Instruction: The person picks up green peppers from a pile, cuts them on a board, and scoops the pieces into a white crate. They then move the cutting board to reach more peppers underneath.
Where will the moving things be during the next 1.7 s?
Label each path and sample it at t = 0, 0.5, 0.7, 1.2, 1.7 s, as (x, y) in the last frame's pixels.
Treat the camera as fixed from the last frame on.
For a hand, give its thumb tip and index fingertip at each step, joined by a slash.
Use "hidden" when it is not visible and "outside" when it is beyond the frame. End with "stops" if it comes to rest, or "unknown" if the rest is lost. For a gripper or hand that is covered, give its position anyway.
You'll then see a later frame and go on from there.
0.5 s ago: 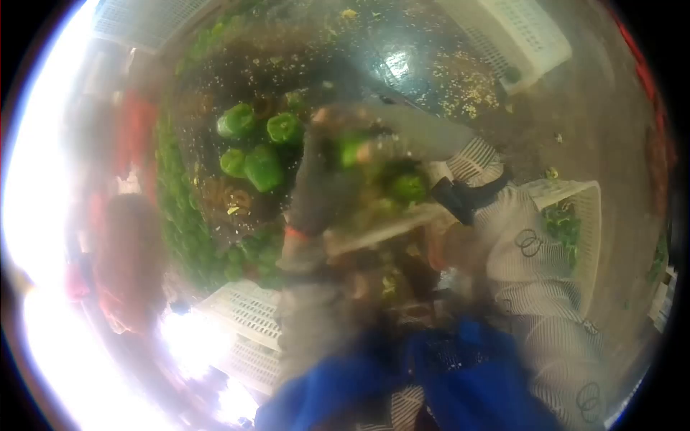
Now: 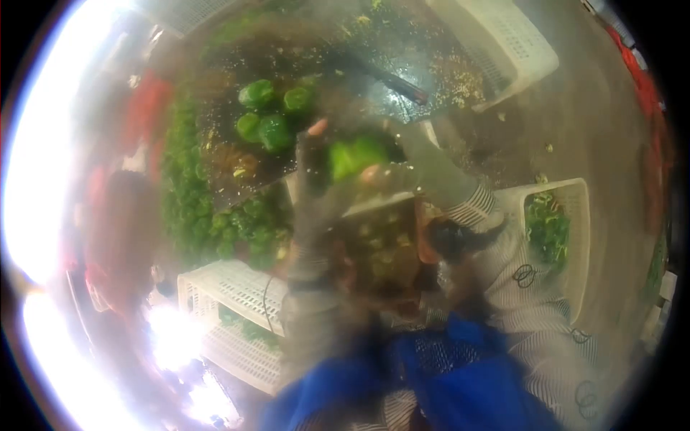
green bell pepper: (357, 157) (289, 132) (241, 172) (263, 166) (310, 149)
left hand: (368, 167)/(324, 119) (306, 148)/(270, 121) (273, 167)/(249, 137) (251, 164)/(252, 134) (282, 135)/(299, 108)
right hand: (365, 181)/(350, 134) (312, 153)/(328, 101) (276, 210)/(276, 171) (292, 205)/(288, 155) (330, 203)/(317, 169)

